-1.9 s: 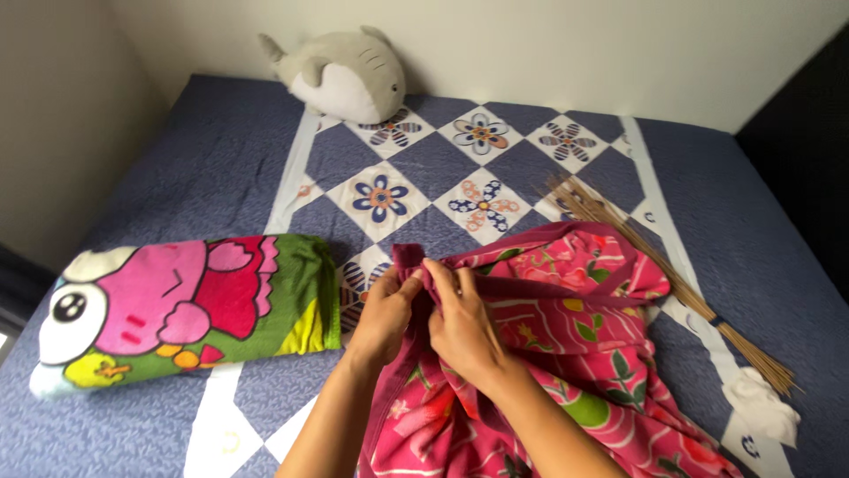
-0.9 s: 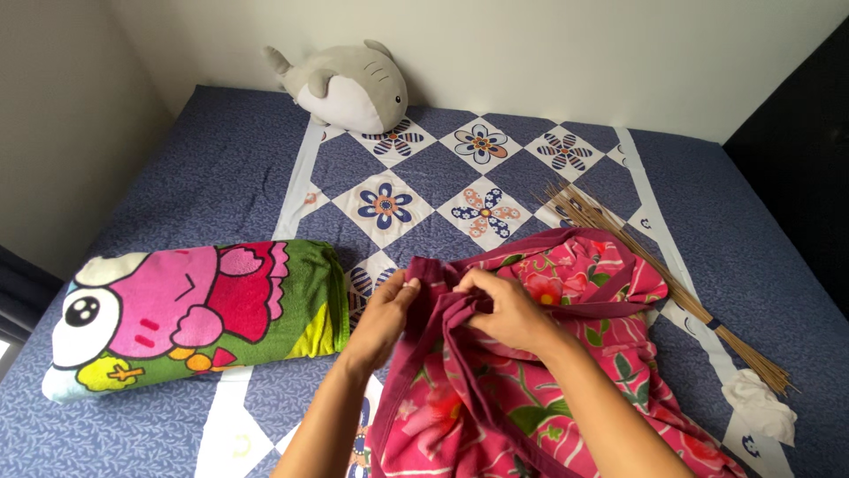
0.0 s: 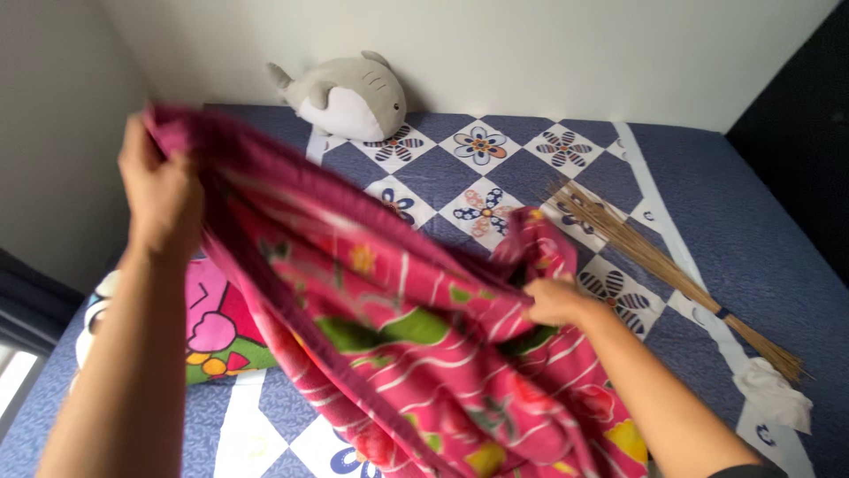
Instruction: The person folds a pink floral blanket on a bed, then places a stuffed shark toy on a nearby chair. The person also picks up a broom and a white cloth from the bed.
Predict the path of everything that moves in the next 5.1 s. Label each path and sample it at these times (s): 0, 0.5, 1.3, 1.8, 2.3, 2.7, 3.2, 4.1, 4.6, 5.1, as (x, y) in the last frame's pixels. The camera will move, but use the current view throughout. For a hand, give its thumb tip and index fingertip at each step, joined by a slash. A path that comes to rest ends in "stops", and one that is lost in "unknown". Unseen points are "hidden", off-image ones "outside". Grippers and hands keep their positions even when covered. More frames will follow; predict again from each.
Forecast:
pink floral blanket: (424, 339) (428, 377) (431, 355) (432, 356) (421, 356) (430, 363) (428, 365) (423, 366) (421, 368) (398, 345)
left hand: (195, 141)/(196, 134) (204, 303)/(184, 291) (161, 391)/(146, 387) (160, 411)/(140, 403) (157, 408)/(136, 400) (158, 397)/(141, 392) (154, 386)/(138, 382) (151, 397)/(130, 385) (156, 400)/(132, 392) (117, 329)/(112, 309)
right hand: (524, 317)/(526, 293) (494, 326)/(494, 325) (417, 320)/(412, 303) (455, 355)/(447, 347) (423, 276)/(420, 276) (435, 363)/(431, 347) (445, 364)/(444, 347) (454, 325)/(442, 333) (452, 351)/(440, 334) (472, 244)/(472, 247)

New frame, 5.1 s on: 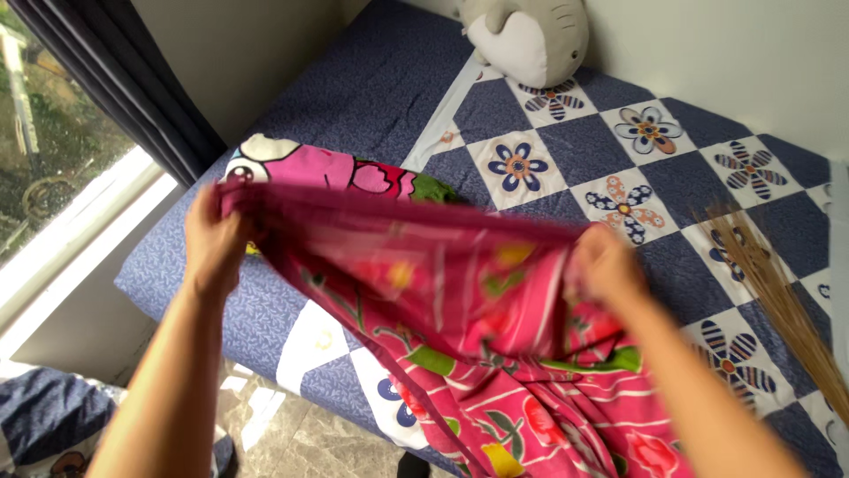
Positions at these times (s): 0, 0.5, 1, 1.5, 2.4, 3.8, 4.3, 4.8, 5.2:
pink floral blanket: (471, 325) (560, 249) (508, 377) (524, 330) (500, 357) (486, 343) (481, 342) (496, 341) (498, 341)
left hand: (247, 206)/(248, 188) outside (343, 301)/(347, 290) (306, 140)/(307, 146) (516, 333)/(522, 289) (460, 289)/(466, 266) (469, 269)/(468, 253) (469, 258)/(467, 239) (462, 260)/(461, 242)
right hand: (585, 256)/(584, 260) outside (614, 373)/(609, 370) (716, 252)/(707, 257) (535, 329)/(540, 289) (653, 426)/(670, 406) (618, 404)/(656, 392) (667, 368)/(681, 353) (668, 325)/(665, 318)

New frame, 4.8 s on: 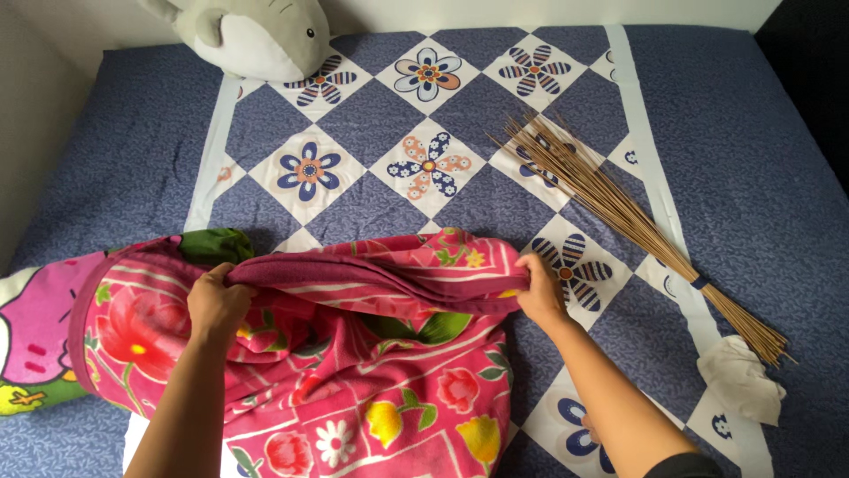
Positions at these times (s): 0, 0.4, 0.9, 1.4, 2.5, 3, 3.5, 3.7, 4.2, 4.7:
pink floral blanket: (325, 352) (329, 350) (332, 349) (416, 341) (386, 320) (393, 312) (387, 304) (373, 312) (350, 333) outside
left hand: (251, 288)/(246, 268) (246, 294)/(242, 273) (245, 290)/(238, 271) (349, 336)/(331, 316) (390, 404)/(393, 393) (345, 309)/(311, 304) (327, 287)/(302, 286) (299, 308)/(289, 306) (305, 307)/(258, 283) outside
right hand: (519, 284)/(522, 266) (501, 244)/(500, 237) (534, 233)/(537, 223) (773, 72)/(761, 40) (279, 254)/(321, 251) (310, 243)/(328, 251) (353, 244)/(345, 247) (347, 250)/(341, 253) (284, 281)/(260, 280) outside

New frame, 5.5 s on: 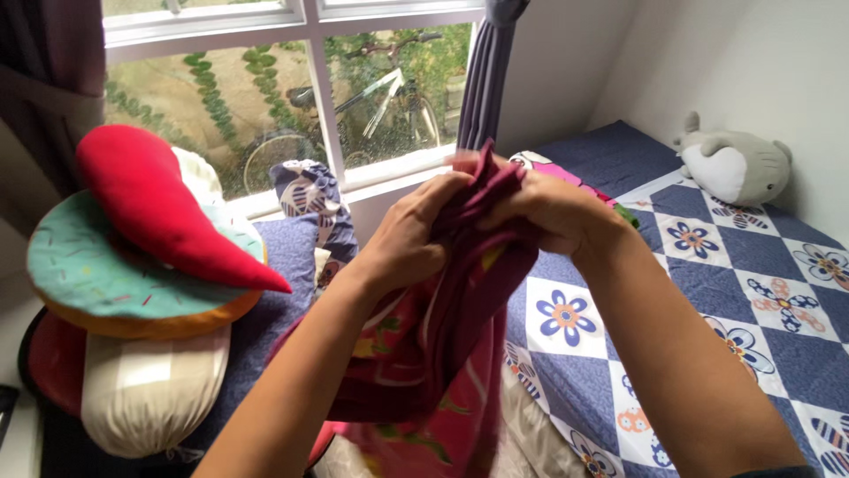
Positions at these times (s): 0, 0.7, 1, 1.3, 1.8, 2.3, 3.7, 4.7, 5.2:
pink floral blanket: (431, 332) (462, 305) (495, 320) (506, 311) (499, 304) (512, 309) (639, 368) (626, 388) (653, 351)
left hand: (447, 240)/(473, 182) (314, 333)/(310, 326) (371, 302)/(380, 298) (381, 207)/(390, 191) (383, 153)/(390, 144) (394, 182)/(409, 181) (600, 385)/(603, 354) (516, 388)/(513, 392) (602, 270)/(581, 245)
right hand: (483, 218)/(455, 171) (527, 187)/(529, 169) (611, 232)/(613, 219) (699, 268)/(698, 255) (683, 305)/(677, 293) (689, 327)/(685, 311) (664, 405)/(697, 387) outside (795, 415)/(839, 432)

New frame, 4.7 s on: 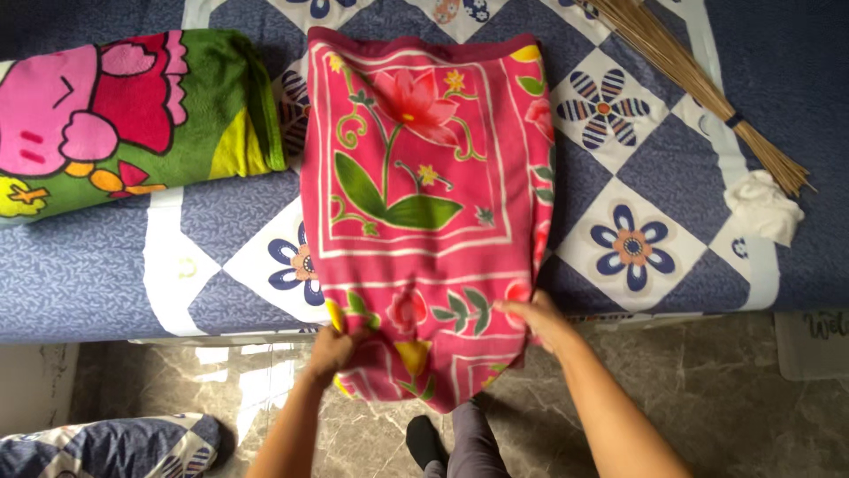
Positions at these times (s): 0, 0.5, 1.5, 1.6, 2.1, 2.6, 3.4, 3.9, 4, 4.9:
pink floral blanket: (427, 219) (416, 198) (418, 168) (419, 169) (412, 174) (405, 181) (373, 59) outside outside (344, 133)
left hand: (366, 327)/(368, 325) (294, 163)/(242, 150) (334, 275)/(313, 261) (306, 259)/(294, 249) (236, 224)/(232, 208) (415, 116)/(397, 96) outside outside outside (216, 145)/(140, 153)
right hand: (495, 303)/(505, 302) (544, 148)/(570, 117) (572, 188)/(582, 192) (595, 174)/(592, 174) (603, 148)/(618, 124) (425, 101)/(415, 64) (319, 185)/(369, 145) outside outside (501, 209)/(491, 200)

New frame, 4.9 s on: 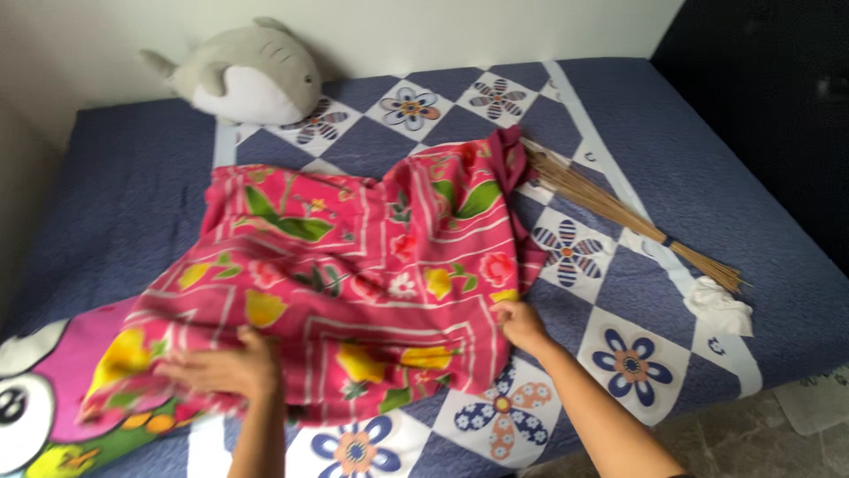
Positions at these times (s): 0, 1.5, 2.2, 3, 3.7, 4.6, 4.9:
pink floral blanket: (352, 285) (372, 264) (373, 274) (385, 278) (385, 276) (380, 274) (402, 277)
left hand: (238, 326)/(169, 354) (491, 327)/(484, 295) (448, 328)/(433, 320) (499, 360)/(483, 348) (482, 362)/(484, 362) (474, 348)/(485, 357) (479, 342)/(483, 349)
right hand: (504, 318)/(493, 311) (521, 298)/(527, 281) (579, 343)/(587, 331) (533, 335)/(527, 330) (502, 369)/(498, 366) (500, 366)/(491, 378) (543, 293)/(546, 293)

